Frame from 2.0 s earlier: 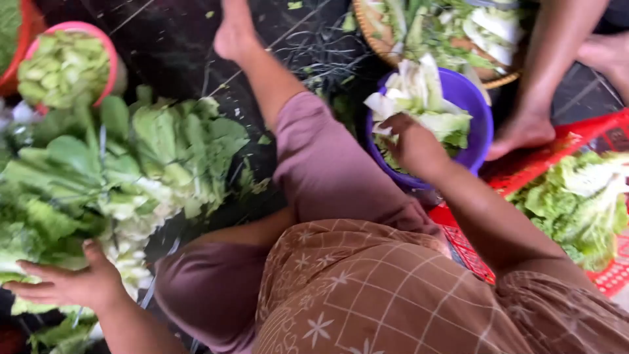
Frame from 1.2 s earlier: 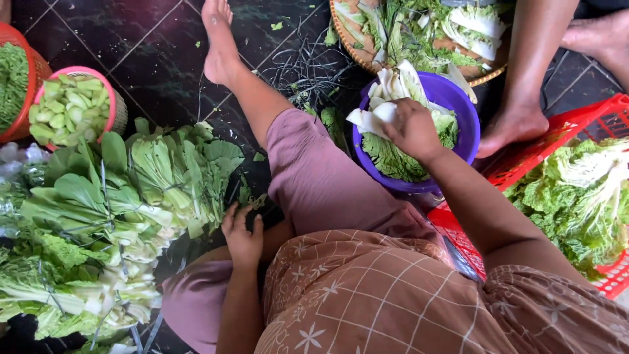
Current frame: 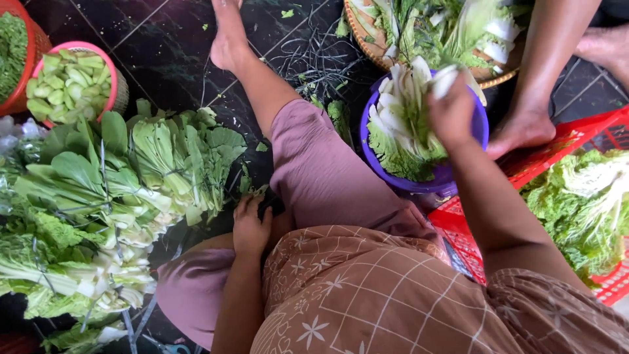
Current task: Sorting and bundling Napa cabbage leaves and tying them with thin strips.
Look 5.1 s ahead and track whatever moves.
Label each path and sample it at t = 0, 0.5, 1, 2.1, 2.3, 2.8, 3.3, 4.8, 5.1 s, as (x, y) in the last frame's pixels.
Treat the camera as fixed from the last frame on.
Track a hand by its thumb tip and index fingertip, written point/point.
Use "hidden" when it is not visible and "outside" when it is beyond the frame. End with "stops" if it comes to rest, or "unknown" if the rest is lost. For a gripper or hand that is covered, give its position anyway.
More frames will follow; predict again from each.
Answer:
broad Napa cabbage leaf bundle: (429, 113) (424, 103) (417, 108) (417, 127) (434, 116) (324, 175) (310, 148) (288, 176) (276, 175)
left hand: (269, 207)/(262, 197) (271, 213)/(263, 200) (271, 210)/(263, 200) (270, 209)/(264, 199) (264, 207)/(260, 198) (302, 191)/(321, 192) (318, 205)/(326, 201) (313, 223)/(313, 218) (300, 219)/(304, 216)
right hand: (425, 92)/(443, 78) (416, 70)/(425, 61) (409, 84)/(420, 78) (400, 118)/(410, 102) (453, 87)/(457, 78) (302, 235)/(303, 233) (299, 223)/(298, 225) (321, 73)/(335, 72) (329, 68)/(331, 67)

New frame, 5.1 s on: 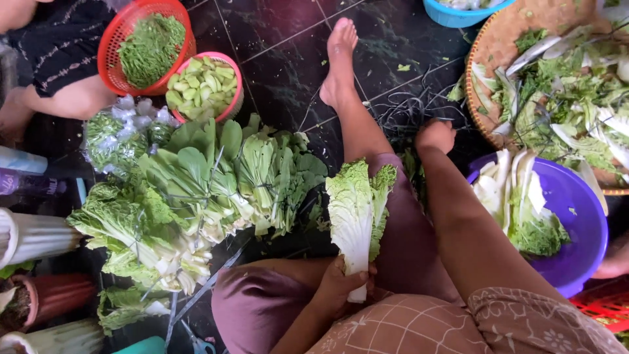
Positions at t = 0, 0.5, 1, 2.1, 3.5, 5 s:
broad Napa cabbage leaf bundle: (356, 221) (364, 201) (358, 221) (444, 308) (411, 220) (410, 222)
thin grey tying strip: hidden (434, 140) (345, 257) (379, 287) (415, 250) (393, 238)
left hand: (369, 274)/(372, 270) (373, 257)/(372, 248) (383, 264)/(379, 252) (388, 318)/(389, 297) (408, 263)/(412, 254) (403, 242)/(404, 242)
right hand: (426, 126)/(428, 125) (439, 118)/(437, 117) (373, 261)/(368, 259) (381, 269)/(378, 264) (415, 250)/(418, 247) (407, 270)/(406, 268)

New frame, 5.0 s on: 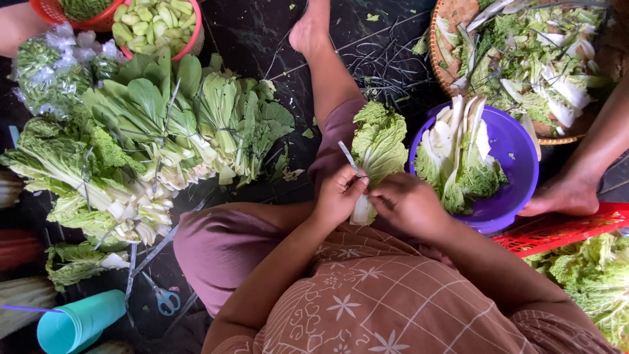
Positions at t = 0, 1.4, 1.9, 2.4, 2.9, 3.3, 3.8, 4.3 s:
thin grey tying strip: (360, 173) (363, 183) (372, 184) (379, 185) (364, 182) (360, 177) (366, 185) (370, 188)
left hand: (368, 178)/(370, 178) (367, 186)/(368, 186) (365, 184)/(364, 188) (375, 189)/(366, 175) (371, 185)/(371, 191) (367, 182)/(366, 182) (356, 187)/(359, 161) (368, 189)/(360, 172)
right hand: (371, 200)/(371, 198) (378, 185)/(382, 186) (399, 177)/(396, 182) (405, 181)/(402, 178) (373, 189)/(370, 179) (370, 198)/(371, 199) (374, 192)/(373, 189) (377, 195)/(377, 193)

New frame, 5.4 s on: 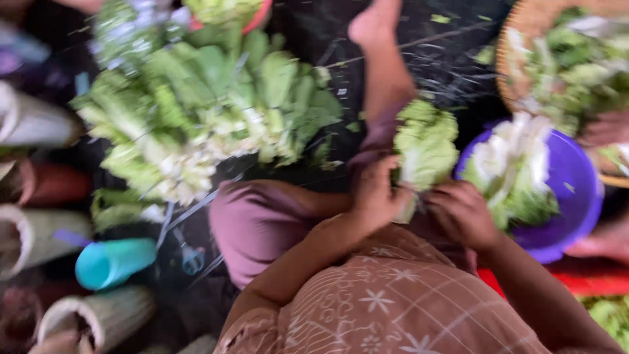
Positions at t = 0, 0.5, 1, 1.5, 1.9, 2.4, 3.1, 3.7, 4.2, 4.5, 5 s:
broad Napa cabbage leaf bundle: (423, 155) (373, 124) (145, 113) (163, 115) stops
slim Napa cabbage leaf bundle: hidden hidden hidden hidden hidden hidden (561, 183) (509, 178) (523, 123) (385, 170) (363, 157)
thin grey tying strip: (417, 197) (354, 174) (176, 131) stops
left hand: (405, 187)/(398, 161) (357, 178)/(343, 146) (185, 146)/(154, 139) (300, 166)/(290, 147) (294, 166)/(287, 149) (296, 167)/(291, 153) (298, 169)/(292, 155) (298, 169)/(291, 156) (333, 171)/(334, 163) (364, 173)/(392, 188) (362, 185)/(371, 192)
right hand: (432, 207)/(429, 199) (449, 172)/(448, 166) (452, 147)/(444, 145) (546, 99)/(548, 94) (540, 139)/(536, 143) (520, 138)/(540, 133) (604, 135)/(614, 144) (506, 147)/(514, 150) (473, 155)/(471, 156) (372, 218)/(367, 213) (384, 216)/(367, 210)

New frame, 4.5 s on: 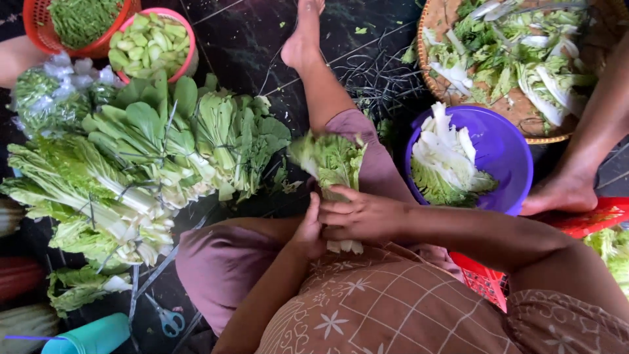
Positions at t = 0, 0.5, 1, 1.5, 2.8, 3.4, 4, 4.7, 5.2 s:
slim Napa cabbage leaf bundle: (334, 185) (313, 175) (299, 171) (302, 135) (365, 165) (363, 169) (363, 168) (361, 170) (360, 172)
thin dark tying strip: hidden hidden hidden (366, 79) (359, 196) (360, 196) (359, 193) (350, 208) (357, 202)
left hand: (315, 192)/(347, 199) (320, 202)/(330, 207) (320, 210)/(320, 199) (327, 191)/(319, 164) (374, 214)/(354, 191) (357, 200)/(356, 197) (361, 199)/(361, 194) (355, 196)/(357, 193) (359, 200)/(360, 196)
right hand: (331, 235)/(325, 232) (344, 229)/(328, 226) (394, 75)/(391, 75) (369, 64)/(364, 64) (368, 200)/(363, 199) (365, 195)/(363, 195) (359, 191)/(357, 180) (363, 208)/(360, 204) (366, 196)/(368, 196)

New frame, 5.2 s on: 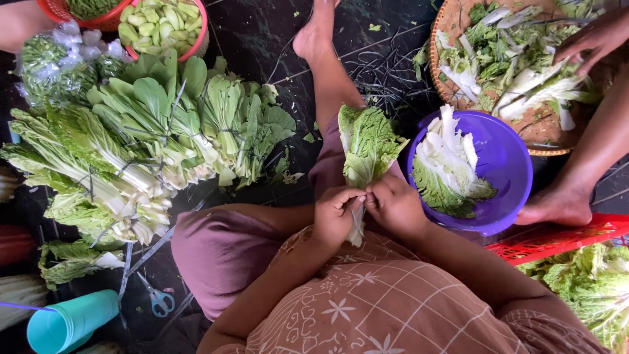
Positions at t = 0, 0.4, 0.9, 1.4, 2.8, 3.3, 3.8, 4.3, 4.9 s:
slim Napa cabbage leaf bundle: (365, 167) (365, 166) (367, 169) (369, 172) (354, 183) (350, 185) (351, 184) stops
thin dark tying strip: (360, 197) (361, 194) (362, 196) (378, 191) (376, 187) (372, 184) (378, 193) (379, 197) (376, 199)
left hand: (362, 195)/(363, 191) (354, 192)/(359, 189) (357, 194)/(359, 192) (366, 200)/(367, 202) (378, 192)/(378, 192) (373, 189)/(373, 187) (372, 203)/(360, 160) (373, 197)/(366, 168) (359, 194)/(359, 175)
right hand: (369, 192)/(370, 191) (364, 197)/(363, 190) (381, 195)/(388, 199) (404, 194)/(399, 186) (385, 200)/(380, 187) (384, 205)/(391, 208) (385, 198)/(384, 194) (383, 198)/(383, 200) (388, 203)/(390, 197)

